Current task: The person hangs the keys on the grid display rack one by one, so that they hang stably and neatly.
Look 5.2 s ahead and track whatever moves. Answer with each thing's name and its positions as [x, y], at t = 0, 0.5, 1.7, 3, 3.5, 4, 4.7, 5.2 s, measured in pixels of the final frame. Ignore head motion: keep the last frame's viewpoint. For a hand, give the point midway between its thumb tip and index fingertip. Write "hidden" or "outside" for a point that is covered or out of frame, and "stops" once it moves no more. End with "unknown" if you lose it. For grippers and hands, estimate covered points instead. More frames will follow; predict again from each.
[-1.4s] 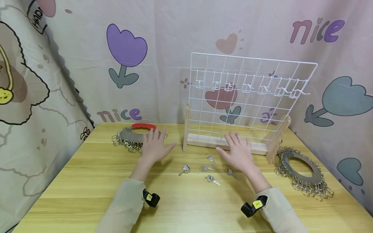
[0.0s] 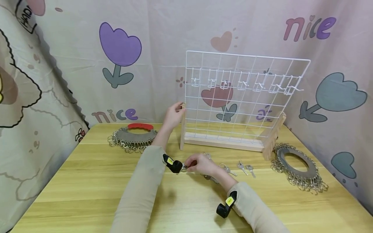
silver key on large ring: [184, 168] [184, 167] [202, 141] [192, 93] [194, 88] stops
right hand: [181, 170] [182, 174] [199, 140] [191, 86] [193, 81] [193, 81] [193, 91] [200, 122]

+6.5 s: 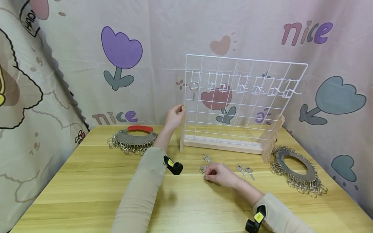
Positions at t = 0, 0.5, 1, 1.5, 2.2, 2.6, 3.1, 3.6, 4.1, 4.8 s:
silver key on small ring: [211, 181] [210, 167] [217, 144] [220, 121] [214, 95] [215, 93] [214, 93] [212, 93] stops
right hand: [202, 180] [209, 166] [216, 140] [219, 111] [211, 88] [212, 85] [213, 84] [214, 87] [212, 117] [200, 165]

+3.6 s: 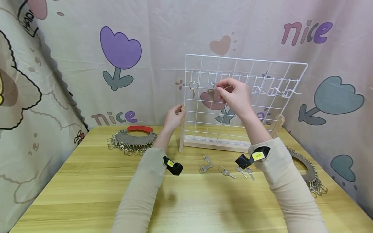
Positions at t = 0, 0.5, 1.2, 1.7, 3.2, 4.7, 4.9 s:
silver key on small ring: [206, 168] [206, 168] [206, 168] [204, 169] [211, 161] [225, 101] [224, 96]
right hand: [214, 87] [212, 118] [199, 165] [198, 173] [208, 159] [223, 93] [223, 88]

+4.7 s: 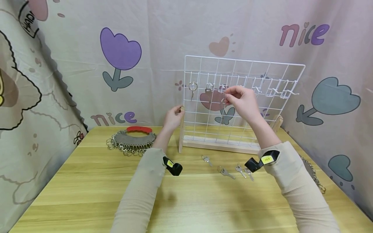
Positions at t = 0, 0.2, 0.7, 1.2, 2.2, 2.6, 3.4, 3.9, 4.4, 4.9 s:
silver key on small ring: [224, 102] [223, 97] [222, 97] [221, 92] stops
silver key on small ring: [206, 159] [206, 159] [206, 159] [206, 159] [206, 159] [206, 159] [205, 159] [208, 158] [214, 150] [223, 142]
right hand: [222, 94] [222, 89] [222, 87] [221, 101] [202, 154] [199, 158] [199, 160] [203, 154] [212, 147] [222, 137]

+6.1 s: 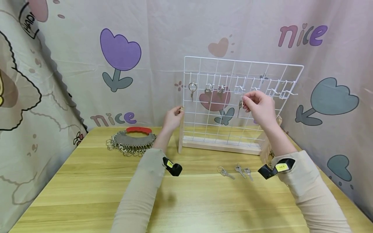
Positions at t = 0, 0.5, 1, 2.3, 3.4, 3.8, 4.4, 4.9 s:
silver key on small ring: [240, 106] [242, 100] [242, 99] [240, 97] stops
long silver key on ring: [225, 172] [225, 172] [225, 172] [225, 172] [223, 171] [225, 172] [226, 164] [237, 148]
right hand: [241, 97] [244, 90] [243, 90] [230, 134] [217, 170] [218, 170] [225, 161] [237, 144]

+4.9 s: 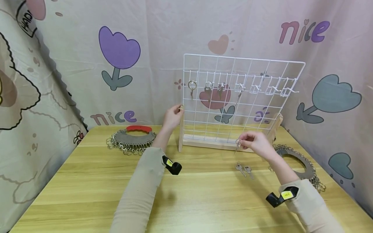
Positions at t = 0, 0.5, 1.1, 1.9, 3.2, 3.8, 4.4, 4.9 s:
long silver key on ring: [237, 146] [249, 131] [257, 112] [258, 101] [255, 99] stops
right hand: [237, 143] [249, 124] [258, 103] [260, 90] [255, 114] [247, 145] [237, 163] [236, 165]

